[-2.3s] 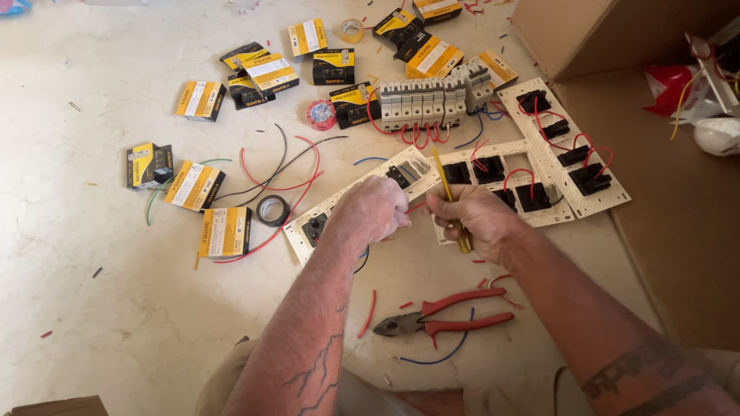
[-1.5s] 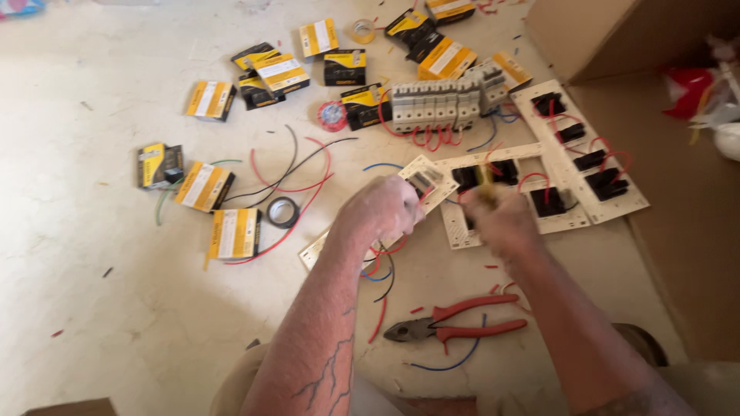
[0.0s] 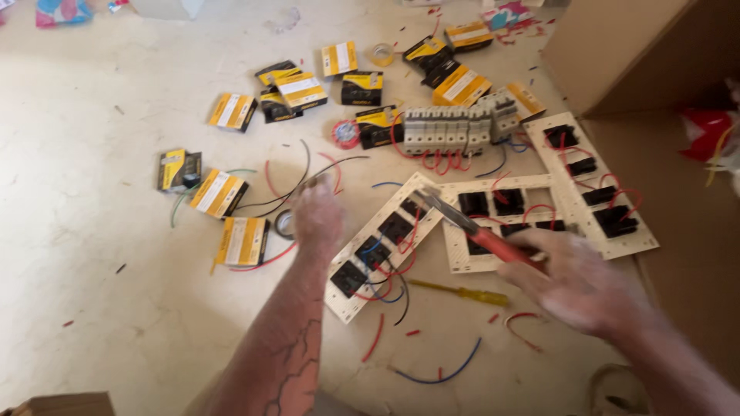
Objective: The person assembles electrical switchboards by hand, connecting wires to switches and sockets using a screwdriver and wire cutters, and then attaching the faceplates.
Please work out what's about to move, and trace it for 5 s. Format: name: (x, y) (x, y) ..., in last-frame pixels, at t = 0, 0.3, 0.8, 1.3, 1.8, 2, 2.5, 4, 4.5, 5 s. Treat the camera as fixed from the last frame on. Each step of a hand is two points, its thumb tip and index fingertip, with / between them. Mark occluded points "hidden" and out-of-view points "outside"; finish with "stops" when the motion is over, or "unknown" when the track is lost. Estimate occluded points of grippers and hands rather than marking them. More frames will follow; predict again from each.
red-handled pliers: (476, 232) (519, 220) (533, 227) (486, 230) (480, 223) (484, 214) (485, 204) (442, 328) stops
short red wire: (289, 199) (307, 186) (348, 155) (450, 179) (440, 183) (438, 177) (441, 174) (442, 233) stops
long red wire: (336, 191) (354, 201) (359, 233) (335, 231) stops
black tape roll: (288, 224) (292, 245) (307, 279) (294, 273) stops
left hand: (332, 201)/(330, 187) (348, 215)/(345, 213) (342, 177)/(332, 164) (443, 194)/(450, 191) (441, 199)/(438, 198) (454, 194)/(453, 186) (482, 204)/(434, 195) (442, 255)/(442, 250) (445, 231)/(438, 237) (444, 233)/(437, 238)
right hand: (498, 266)/(513, 240) (520, 228)/(508, 239) (512, 231)/(503, 246) (474, 256)/(476, 267) (474, 252)/(491, 264) (482, 238)/(495, 232) (474, 230)/(486, 236) (445, 261)/(448, 264) (458, 245)/(458, 244) (459, 236)/(462, 228)

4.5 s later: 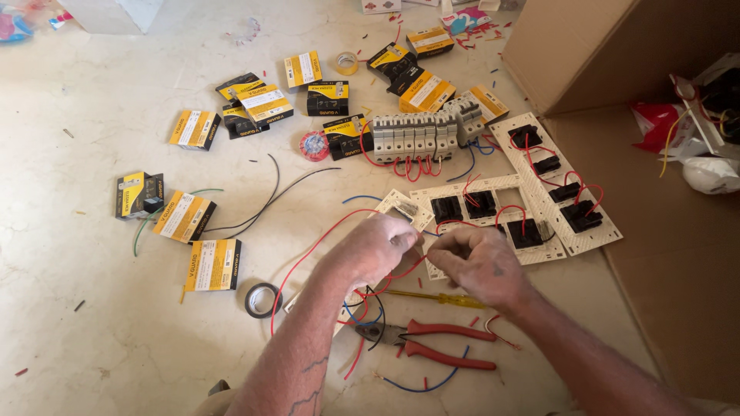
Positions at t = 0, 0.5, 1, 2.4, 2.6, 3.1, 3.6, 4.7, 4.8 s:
right hand: (429, 252)/(430, 250) (429, 244)/(431, 234) (439, 241)/(437, 249) (434, 249)/(429, 234) (430, 253)/(432, 242) (424, 252)/(430, 251) (426, 247)/(432, 236) (429, 247)/(432, 242) (433, 242)/(433, 246)

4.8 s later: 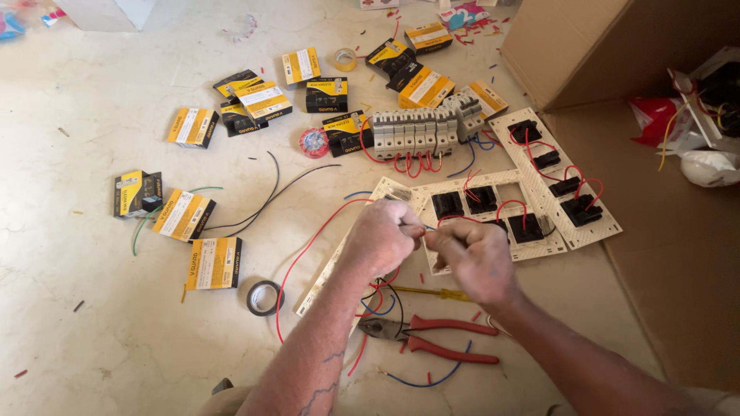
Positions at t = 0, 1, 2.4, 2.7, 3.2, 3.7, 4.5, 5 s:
long white switch plate with black sockets and red and blue wires: (356, 254) (356, 254) (365, 249) (375, 248) stops
yellow screwdriver: (437, 292) (437, 292) (458, 286) (459, 268) (461, 227) (446, 232) stops
short red wire: (413, 236) (413, 235) (397, 262) (412, 273) (414, 278) stops
left hand: (420, 236)/(418, 234) (416, 232)/(412, 232) (393, 251)/(354, 210) (398, 256)/(364, 212) (407, 231)/(380, 223) (404, 231)/(383, 221) (413, 228)/(377, 228) (409, 231)/(384, 223)
right hand: (435, 238)/(434, 242) (432, 234)/(433, 234) (474, 283)/(470, 281) (493, 265)/(500, 252) (458, 235)/(470, 221) (448, 243)/(452, 231) (448, 228)/(457, 216) (452, 239)/(457, 226)

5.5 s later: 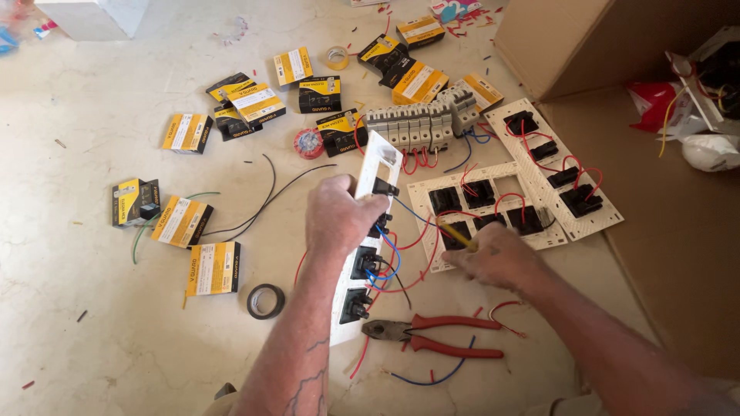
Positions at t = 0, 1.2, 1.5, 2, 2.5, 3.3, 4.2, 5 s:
long white switch plate with black sockets and red and blue wires: (367, 239) (409, 262) (403, 260) (405, 258) (406, 259) (406, 259) (416, 264) (418, 254)
yellow screwdriver: (453, 232) (463, 193) (451, 202) (450, 195) (449, 200) (450, 205) (462, 201) (444, 203)
short red wire: (414, 244) (451, 252) (445, 258) (450, 263) (452, 275) (453, 281) (456, 290) (462, 294)
left hand: (382, 199)/(370, 201) (398, 196)/(415, 210) (402, 202)/(415, 213) (406, 204)/(419, 212) (404, 203)/(418, 212) (401, 206)/(415, 213) (411, 205)/(426, 211) (416, 189)/(418, 176)
right hand: (445, 255)/(467, 267) (442, 212)/(442, 199) (431, 219)/(429, 208) (431, 225)/(423, 220) (434, 220)/(434, 207) (425, 228)/(427, 220) (431, 229)/(430, 231) (433, 224)/(437, 219)

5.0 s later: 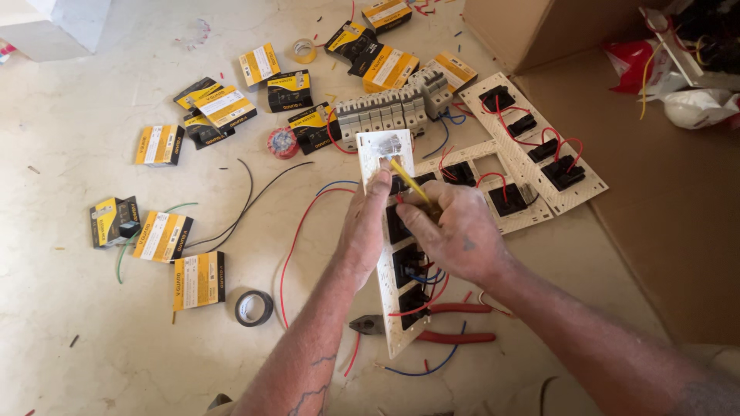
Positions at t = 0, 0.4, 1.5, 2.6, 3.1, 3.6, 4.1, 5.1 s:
long white switch plate with black sockets and red and blue wires: (398, 244) (402, 243) (377, 227) (379, 232) (378, 237) (379, 238) (380, 241) (404, 248)
yellow screwdriver: (416, 188) (423, 186) (452, 162) (473, 172) (466, 178) (467, 179) (466, 182) (438, 186)
short red wire: (444, 280) (454, 279) (433, 236) (433, 240) (431, 243) (432, 245) (432, 248) (456, 266)
left hand: (385, 177)/(392, 163) (383, 172)/(410, 175) (376, 173)/(390, 167) (381, 181)/(392, 172) (383, 187)/(396, 182) (386, 190)/(397, 183) (389, 192)/(396, 180) (401, 181)/(408, 172)
right hand: (407, 211)/(412, 206) (411, 194)/(422, 198) (454, 186)/(454, 165) (477, 177)/(486, 168) (479, 172)/(486, 177) (482, 173)/(489, 181) (487, 176)/(489, 180) (422, 209)/(429, 208)

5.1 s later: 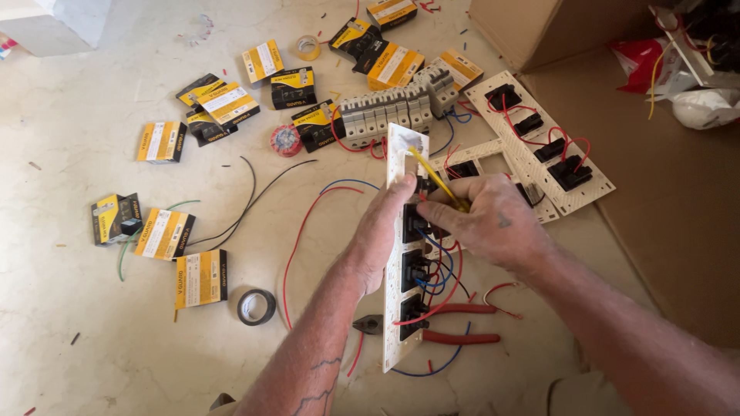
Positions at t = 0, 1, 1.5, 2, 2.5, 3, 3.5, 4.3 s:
long white switch plate with black sockets and red and blue wires: (407, 247) (410, 246) (404, 244) (392, 238) (393, 237) (393, 235) (383, 237) (370, 230)
yellow screwdriver: (442, 185) (435, 187) (447, 176) (504, 177) (507, 179) (505, 180) (484, 188) (483, 184)
short red wire: (460, 266) (466, 282) (455, 265) (448, 252) (446, 252) (444, 249) (432, 251) (417, 243)
left hand: (404, 180)/(410, 171) (409, 179)/(427, 175) (414, 192)/(435, 195) (402, 188)/(412, 186) (405, 190)/(419, 184) (407, 191)/(410, 172) (401, 191)/(406, 180) (388, 187)/(391, 155)
right hand: (425, 209)/(432, 207) (421, 191)/(435, 198) (431, 201)/(418, 202) (505, 194)/(515, 172) (501, 196)/(506, 170) (504, 196)/(512, 179) (492, 196)/(506, 186) (480, 187)/(504, 181)

